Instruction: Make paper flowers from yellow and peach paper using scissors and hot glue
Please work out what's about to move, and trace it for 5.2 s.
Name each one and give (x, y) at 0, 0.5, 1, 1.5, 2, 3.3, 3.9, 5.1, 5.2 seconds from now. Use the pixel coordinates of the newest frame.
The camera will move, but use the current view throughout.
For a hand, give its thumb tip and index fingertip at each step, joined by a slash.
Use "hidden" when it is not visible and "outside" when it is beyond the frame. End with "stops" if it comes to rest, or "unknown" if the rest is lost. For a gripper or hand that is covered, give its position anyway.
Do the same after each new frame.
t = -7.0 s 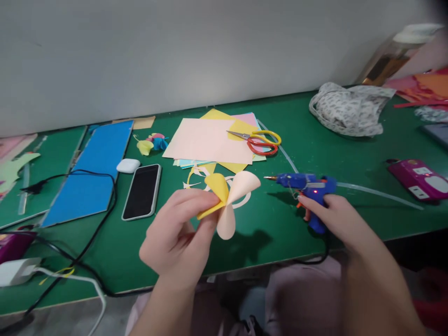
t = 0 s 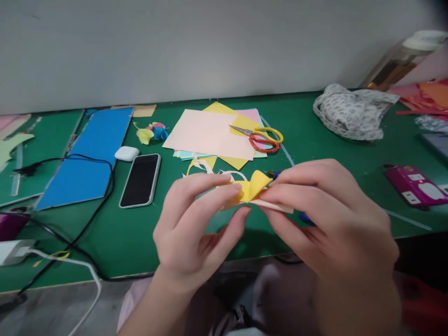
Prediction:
yellow and peach paper flower: (252, 193) (246, 193) (247, 198) (249, 203) (253, 189) (242, 180) (244, 185) (248, 186) (248, 185)
left hand: (238, 207)/(243, 192) (220, 201)/(239, 204) (233, 204)/(248, 200) (235, 205)/(226, 181) (259, 230)/(239, 184) (234, 187)/(225, 165) (245, 210)/(239, 160) (233, 197)/(249, 183) (233, 196)/(247, 184)
right hand: (266, 200)/(260, 202) (268, 212)/(272, 191) (266, 204)/(254, 202) (262, 206)/(257, 206) (266, 200)/(263, 204) (251, 202)/(254, 175) (260, 190)/(251, 182) (257, 187)/(248, 181) (256, 187)/(247, 179)

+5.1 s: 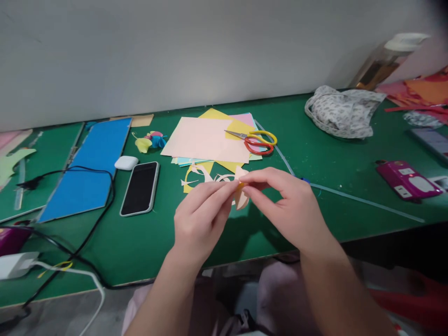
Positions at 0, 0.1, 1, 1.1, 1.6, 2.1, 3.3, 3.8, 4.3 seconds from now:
yellow and peach paper flower: (241, 189) (240, 188) (233, 182) (232, 182) (231, 186) (228, 186) (229, 186) (233, 187) (234, 190)
left hand: (228, 200)/(241, 186) (228, 199)/(239, 187) (230, 189)/(226, 177) (230, 189)/(226, 177) (235, 194)/(225, 168) (232, 194)/(217, 165) (227, 194)/(230, 171) (228, 197)/(222, 171) (228, 196)/(229, 180)
right hand: (249, 190)/(240, 184) (248, 190)/(239, 182) (241, 189)/(237, 168) (241, 189)/(238, 168) (242, 188)/(237, 170) (241, 191)/(230, 174) (244, 188)/(228, 183) (245, 186)/(236, 185) (241, 190)/(234, 188)

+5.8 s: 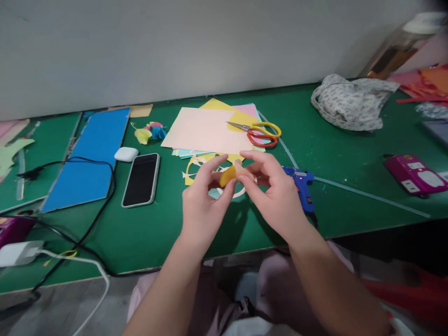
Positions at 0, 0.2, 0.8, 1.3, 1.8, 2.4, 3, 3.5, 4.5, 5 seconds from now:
left hand: (235, 183)/(226, 158) (235, 185)/(223, 154) (234, 185)/(224, 159) (234, 183)/(220, 154) (232, 184)/(227, 160) (234, 186)/(222, 156) (239, 187)/(226, 158) (235, 190)/(224, 158) (225, 181)/(228, 171) (221, 177)/(220, 168)
right hand: (246, 178)/(241, 156) (245, 178)/(240, 156) (245, 178)/(238, 159) (244, 179)/(240, 158) (247, 179)/(238, 159) (245, 180)/(237, 162) (248, 179)/(244, 160) (246, 182)/(238, 167) (254, 175)/(239, 156) (247, 181)/(227, 160)

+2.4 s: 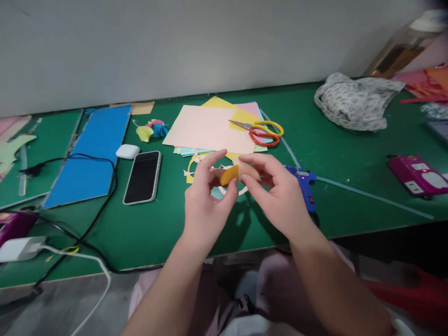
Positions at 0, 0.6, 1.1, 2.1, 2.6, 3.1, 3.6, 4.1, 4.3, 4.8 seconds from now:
yellow and peach paper flower: (237, 173) (242, 176) (243, 174) (246, 170) (237, 173) (248, 165) (246, 165) (239, 168) (236, 170) (228, 173)
left hand: (237, 184)/(225, 154) (242, 186)/(230, 156) (238, 189)/(228, 156) (228, 180)/(232, 169) (224, 175)/(223, 167) (226, 174)/(221, 164) (236, 176)/(226, 164) (239, 179)/(223, 155) (236, 179)/(218, 153) (231, 178)/(215, 152)
right hand: (248, 178)/(241, 160) (251, 177)/(247, 158) (249, 181)/(241, 165) (257, 173)/(242, 154) (250, 179)/(231, 159) (260, 172)/(249, 150) (259, 172)/(246, 152) (253, 173)/(242, 156) (251, 175)/(237, 158) (243, 181)/(230, 162)

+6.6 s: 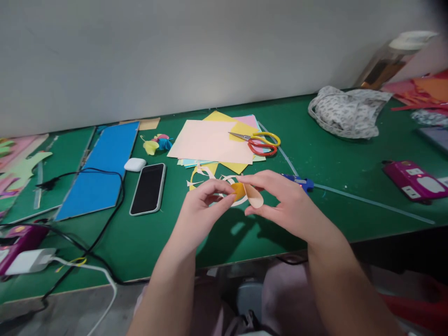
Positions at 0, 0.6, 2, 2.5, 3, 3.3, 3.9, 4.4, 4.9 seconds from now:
yellow and peach paper flower: (245, 192) (245, 199) (242, 201) (236, 197) (238, 201) (238, 204) (242, 210) (240, 206) (236, 204)
left hand: (235, 196)/(234, 196) (241, 200)/(239, 199) (239, 194)/(238, 194) (230, 182)/(239, 178) (232, 193)/(234, 192) (231, 195)/(234, 199) (232, 205)/(238, 208) (222, 194)/(239, 197) (229, 198)/(232, 184)
right hand: (249, 209)/(238, 181) (248, 211)/(240, 186) (242, 214)/(243, 199) (243, 208)/(247, 207) (252, 206)/(243, 204) (250, 210)/(241, 205) (250, 211)/(246, 194) (248, 210)/(242, 204) (244, 211)/(238, 207)

